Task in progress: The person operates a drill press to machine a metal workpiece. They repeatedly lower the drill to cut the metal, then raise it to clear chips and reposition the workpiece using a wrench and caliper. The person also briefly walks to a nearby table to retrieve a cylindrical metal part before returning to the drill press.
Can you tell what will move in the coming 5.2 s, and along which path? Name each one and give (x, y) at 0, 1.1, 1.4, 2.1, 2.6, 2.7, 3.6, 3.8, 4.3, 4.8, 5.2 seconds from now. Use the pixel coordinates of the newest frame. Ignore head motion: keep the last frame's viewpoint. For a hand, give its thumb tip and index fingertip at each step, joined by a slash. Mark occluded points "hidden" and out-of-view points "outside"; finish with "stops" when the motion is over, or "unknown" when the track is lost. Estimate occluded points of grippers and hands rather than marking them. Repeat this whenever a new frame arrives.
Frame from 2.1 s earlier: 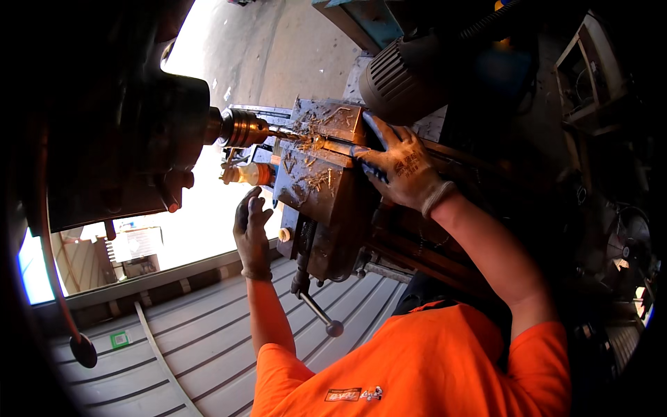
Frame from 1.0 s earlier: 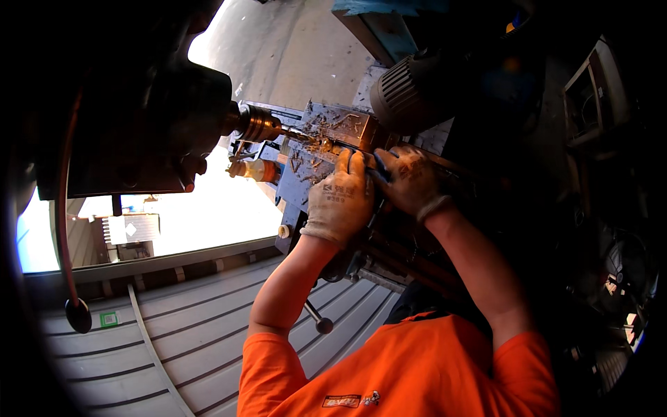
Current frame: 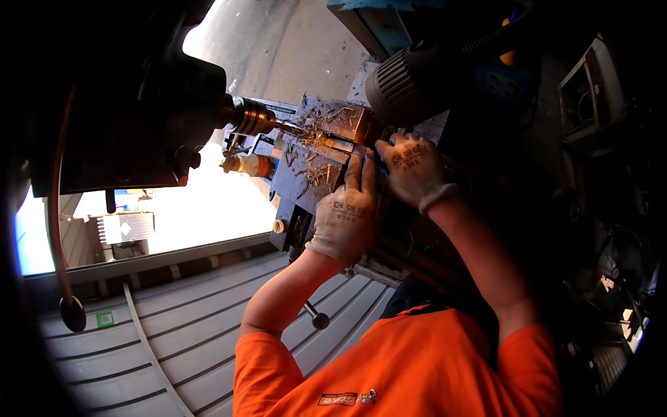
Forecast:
steel vise handle: (308, 308) (308, 308) (308, 308) (295, 307) (296, 310) (294, 311) stops
left hand: (387, 200)/(364, 161) (381, 184)/(362, 150) (367, 280)/(366, 256) (317, 332)/(319, 323) (317, 331)/(323, 329) (312, 334)/(319, 332) unknown
right hand: (375, 174)/(385, 152) (379, 162)/(382, 155) (383, 156)/(385, 149) (379, 155)/(380, 155) (377, 161)/(382, 152) (377, 167)/(381, 147) (372, 177)/(350, 151) (375, 182)/(350, 149) (371, 174)/(353, 153) (373, 177)/(355, 153) (370, 169)/(353, 153)

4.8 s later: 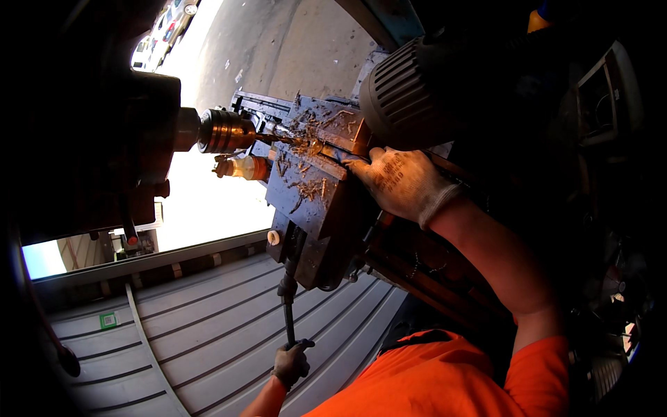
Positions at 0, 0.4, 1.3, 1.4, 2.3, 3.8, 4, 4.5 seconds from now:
steel vise handle: (289, 323) (289, 323) (292, 321) (292, 321) (295, 306) (329, 293) (322, 297) (296, 296)
left hand: (304, 343)/(312, 346) (303, 342)/(313, 346) (308, 336)/(321, 351) (309, 336)/(320, 350) (267, 348)/(264, 321) (332, 361)/(330, 360) (322, 364)/(324, 357) (306, 346)/(295, 330)
right hand: (377, 189)/(356, 161) (374, 180)/(355, 160) (373, 182)/(381, 163) (376, 183)/(382, 159) (300, 362)/(298, 350) (380, 354)/(376, 349) (352, 357)/(345, 351) (504, 297)/(504, 277)

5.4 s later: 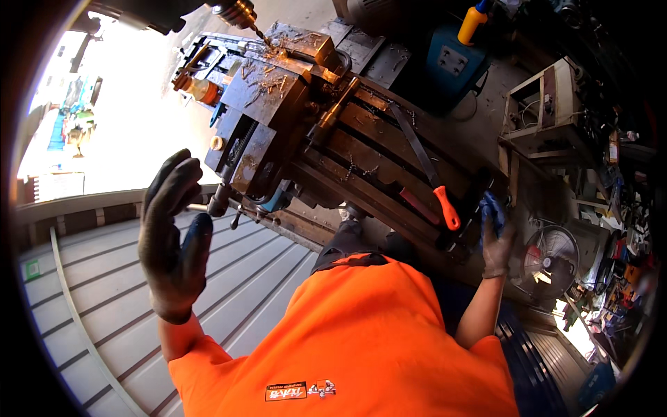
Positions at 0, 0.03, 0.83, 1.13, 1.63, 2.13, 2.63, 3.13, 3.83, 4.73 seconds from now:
left hand: (196, 215)/(189, 168) (225, 225)/(223, 186) (336, 209)/(333, 205) (338, 211)/(335, 207) (322, 215)/(317, 204) unknown
right hand: (486, 211)/(488, 196) (486, 210)/(487, 195) (495, 196)/(492, 182) (486, 190)/(484, 177) (485, 195)/(483, 181) (470, 187)/(469, 175) (462, 201)/(462, 190) (455, 200)/(456, 188) (454, 202)/(459, 187) (454, 197)/(460, 182)

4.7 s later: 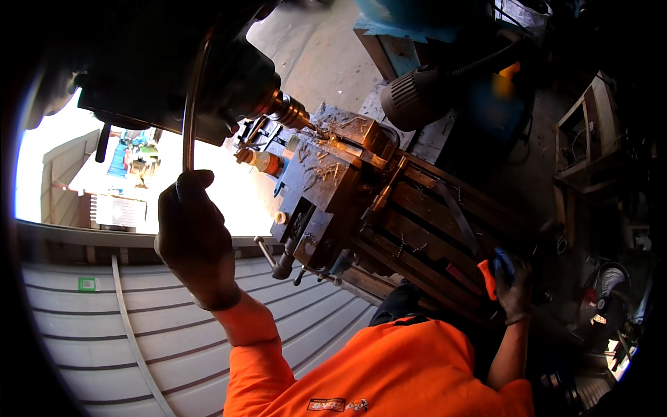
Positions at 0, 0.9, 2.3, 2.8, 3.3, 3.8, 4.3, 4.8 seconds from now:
drill press feed lever with black ball knob: (191, 109) (265, 83) (153, 100) (184, 110) (198, 111) (208, 106) stops
left hand: (196, 193)/(203, 182) (321, 135)/(317, 128) (153, 178)/(154, 150) (209, 165)/(213, 157) (242, 177)/(245, 165) (253, 160)/(260, 151) (253, 170)/(259, 154) (250, 174)/(259, 154)
right hand: (498, 267)/(504, 252) (496, 266)/(501, 252) (497, 257)/(502, 246) (496, 256)/(500, 246) (495, 257)/(502, 247) (494, 258)/(502, 245) (422, 205)/(434, 178) (374, 165)/(374, 167)

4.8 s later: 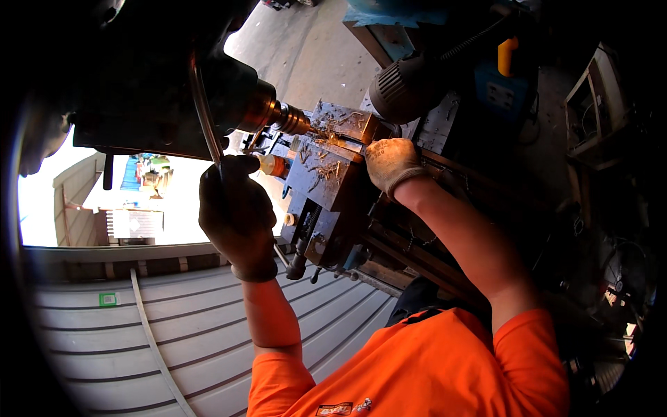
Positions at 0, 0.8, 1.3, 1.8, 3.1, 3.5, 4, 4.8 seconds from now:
drill press feed lever with black ball knob: (204, 115) (207, 113) (213, 111) (223, 106) (220, 109) (229, 103) (247, 87) (162, 122)
left hand: (245, 184)/(251, 164) (247, 166)/(248, 155) (245, 161)/(255, 152) (271, 152)/(272, 144) (273, 153)/(272, 144) (279, 150)/(285, 140) (293, 119)/(303, 113) (151, 193)/(128, 175)
right hand: (377, 159)/(378, 160) (378, 161)/(379, 160) (378, 161)/(379, 159) (378, 162)/(380, 159) (375, 160)/(377, 160) (377, 162)/(380, 161) (374, 164)/(379, 158) (413, 240)/(419, 210)

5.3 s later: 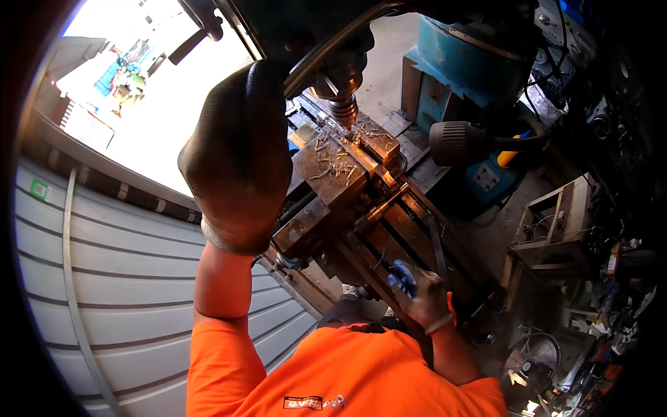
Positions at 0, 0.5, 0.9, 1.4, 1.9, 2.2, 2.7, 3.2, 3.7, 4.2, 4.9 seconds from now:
drill press feed lever with black ball knob: (325, 47) (370, 69) outside (294, 43) (321, 86) (280, 73) stops
metal table-feed crank handle: (260, 258) (260, 258) (260, 258) (260, 258) (261, 259) (261, 260) (262, 261) (248, 265) (259, 267) (261, 269) (266, 274)
left hand: (276, 93)/(274, 74) (369, 126)/(354, 134) (195, 19)/outside (258, 109)/(269, 77) (336, 158)/(331, 131) (263, 271)/(271, 252) (272, 273)/(255, 255) (263, 266)/(259, 257) (271, 268)/(262, 266) (271, 271)/(262, 269) (271, 276)/(264, 276)
right hand: (391, 284)/(400, 265) (397, 295)/(405, 280) (401, 302)/(409, 285) (410, 300)/(418, 285) (418, 297)/(426, 281) (426, 300)/(432, 284) (442, 321)/(452, 303) (451, 326)/(460, 314) (452, 321)/(460, 308) stops

